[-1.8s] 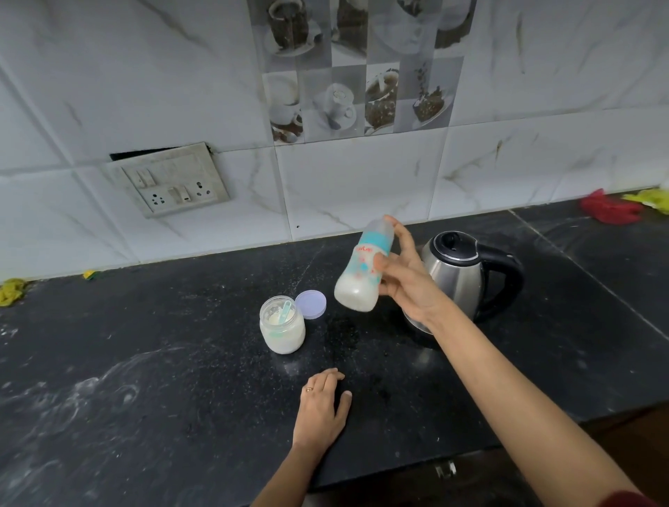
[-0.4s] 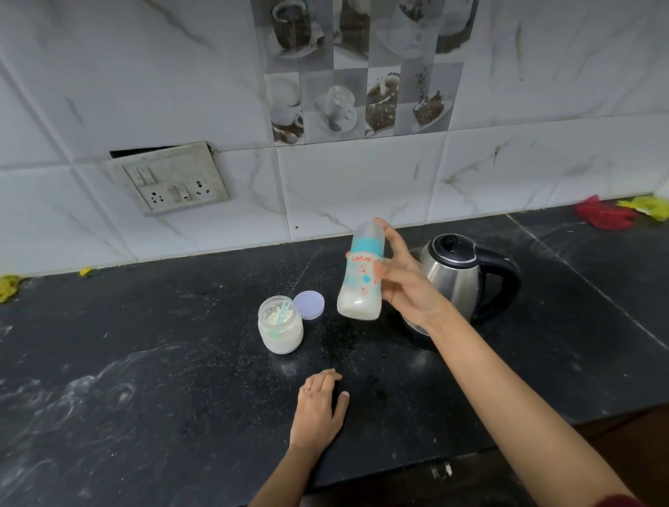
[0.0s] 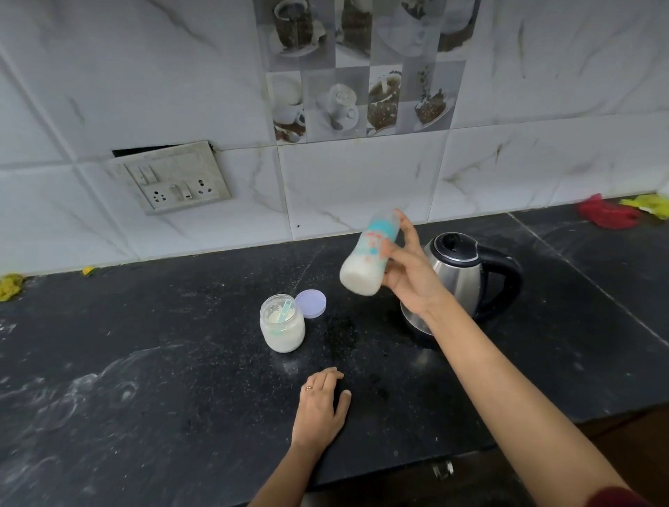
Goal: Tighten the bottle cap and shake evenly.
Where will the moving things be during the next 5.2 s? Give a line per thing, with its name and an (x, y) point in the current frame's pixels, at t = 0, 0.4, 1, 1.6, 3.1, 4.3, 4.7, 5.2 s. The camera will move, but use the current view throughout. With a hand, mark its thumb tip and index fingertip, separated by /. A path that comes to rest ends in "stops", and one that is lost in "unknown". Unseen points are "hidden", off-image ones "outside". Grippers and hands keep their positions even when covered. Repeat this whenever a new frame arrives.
baby bottle with teal collar: (370, 254) (374, 255) (376, 257) (376, 255) (394, 263) (379, 252) (380, 255) (383, 249)
right hand: (373, 247)/(387, 214) (379, 244)/(392, 217) (383, 244)/(389, 217) (385, 244)/(389, 219) (397, 227)/(380, 234) (386, 229)/(381, 214) (385, 235)/(383, 214) (390, 228)/(388, 215)

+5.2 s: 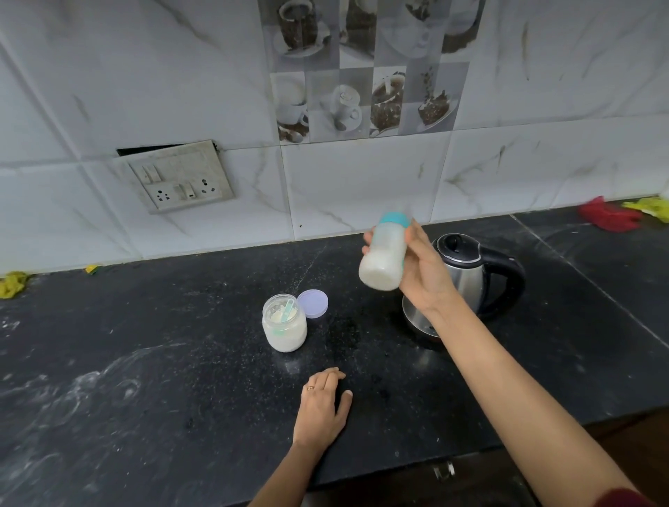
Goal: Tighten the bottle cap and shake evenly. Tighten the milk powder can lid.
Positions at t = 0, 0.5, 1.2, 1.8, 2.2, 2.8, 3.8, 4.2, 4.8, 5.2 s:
baby bottle with teal collar: (386, 250) (385, 250) (380, 266) (375, 277) (362, 297) (359, 315) stops
lavender jar lid: (313, 303) (313, 303) (313, 303) (313, 303) (313, 303) (313, 303) (310, 302) (309, 303) (292, 279) (272, 300)
left hand: (348, 390)/(345, 376) (348, 390)/(345, 376) (347, 389)/(345, 376) (347, 388)/(343, 374) (338, 384)/(335, 370) (333, 382)/(328, 370) (290, 340)/(250, 310) (284, 335)/(262, 308) stops
right hand: (394, 228)/(391, 215) (395, 231)/(392, 216) (385, 253)/(395, 225) (366, 276)/(385, 238) (347, 303)/(365, 265) (345, 329)/(362, 292) (312, 324)/(320, 289) (304, 324)/(318, 299) (308, 289)/(291, 272) (292, 314)/(260, 304)

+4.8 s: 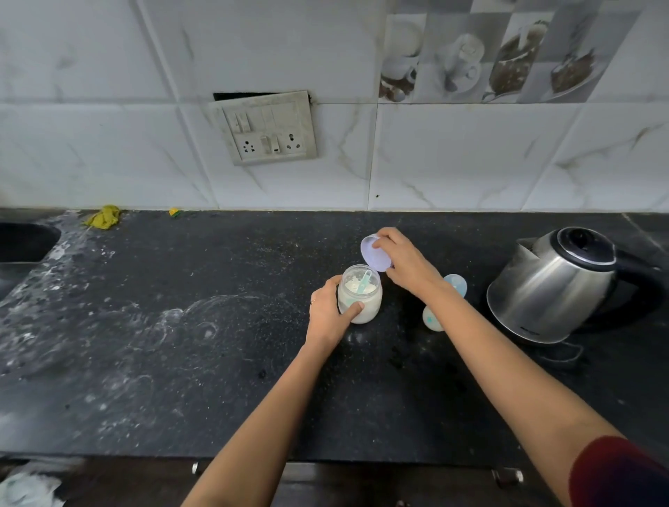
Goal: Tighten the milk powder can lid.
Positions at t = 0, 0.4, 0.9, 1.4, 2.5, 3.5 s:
lavender jar lid: (376, 252) (357, 271) (358, 278) stops
right hand: (392, 265)/(376, 244) (375, 289)/(344, 272) (358, 300)/(352, 274) (365, 299)/(345, 265) (373, 302)/(342, 268) (347, 292)/(358, 255)

